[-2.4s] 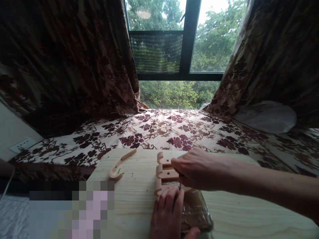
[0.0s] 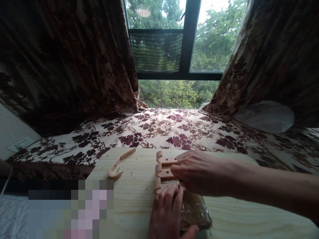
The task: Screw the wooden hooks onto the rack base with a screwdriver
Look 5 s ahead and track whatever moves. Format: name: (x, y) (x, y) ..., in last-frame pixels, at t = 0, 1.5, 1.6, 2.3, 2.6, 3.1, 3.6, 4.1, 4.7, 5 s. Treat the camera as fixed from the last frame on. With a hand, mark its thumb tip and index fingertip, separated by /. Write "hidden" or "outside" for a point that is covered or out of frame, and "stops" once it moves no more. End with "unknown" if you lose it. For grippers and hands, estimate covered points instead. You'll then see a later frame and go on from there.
left hand: (198, 226)/(183, 190) (191, 224)/(181, 190) (192, 224)/(181, 191) (198, 223)/(182, 190) (198, 223)/(183, 191) (197, 224)/(183, 191) (197, 223)/(183, 191) stops
right hand: (182, 176)/(181, 178) (181, 177)/(181, 180) (181, 177)/(182, 180) (181, 172)/(186, 176) (188, 181)/(188, 181) (181, 173)/(184, 174) (180, 172)/(187, 175) unknown

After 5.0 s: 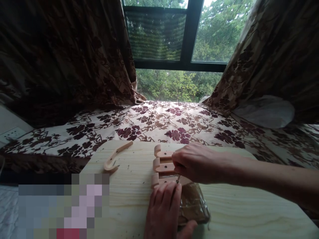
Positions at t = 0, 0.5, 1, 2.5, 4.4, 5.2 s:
right hand: (180, 167)/(185, 171) (180, 177)/(190, 182) (184, 171)/(187, 175) (175, 173)/(180, 173) (182, 173)/(184, 174) (186, 176)/(188, 179)

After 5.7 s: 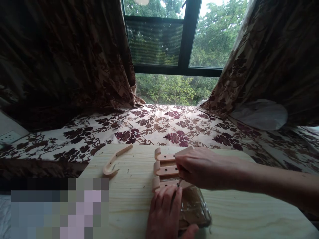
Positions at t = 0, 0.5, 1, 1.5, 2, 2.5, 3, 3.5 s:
small screwdriver: (180, 181) (180, 180) (179, 181) (176, 185) (179, 187) (181, 189) (180, 186) (183, 187)
left hand: (197, 224)/(182, 190) (196, 222)/(183, 189) (175, 199)/(179, 189) unknown
right hand: (184, 171)/(187, 174) (185, 173)/(189, 178) (185, 175)/(191, 183) (177, 172)/(180, 176) (174, 172)/(177, 166) (176, 175)/(176, 165) (177, 173)/(181, 168) (192, 181)/(189, 182)

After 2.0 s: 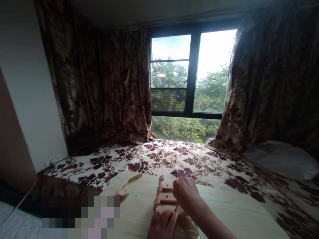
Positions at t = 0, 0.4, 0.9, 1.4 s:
left hand: (174, 228)/(178, 214) outside/(180, 218) outside/(179, 216) (170, 224)/(179, 213)
right hand: (173, 193)/(176, 189) (175, 195)/(176, 187) (176, 194)/(180, 191) (185, 198)/(184, 201)

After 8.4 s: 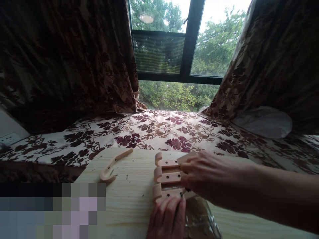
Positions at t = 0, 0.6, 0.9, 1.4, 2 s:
left hand: (172, 216)/(184, 202) outside/(185, 203) outside/(187, 204) (180, 222)/(183, 204) (179, 219)/(183, 206)
right hand: (191, 186)/(196, 194) (191, 184)/(193, 187) (187, 188)/(191, 192) (185, 189)/(196, 198) (184, 188)/(195, 197)

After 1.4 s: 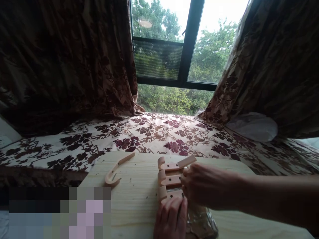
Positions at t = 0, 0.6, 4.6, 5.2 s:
left hand: (183, 219)/(186, 203) (183, 216)/(186, 205) (150, 183)/(146, 173) (180, 213)/(187, 203)
right hand: (188, 189)/(198, 196) (188, 189)/(197, 196) (191, 189)/(197, 195) (194, 184)/(199, 191)

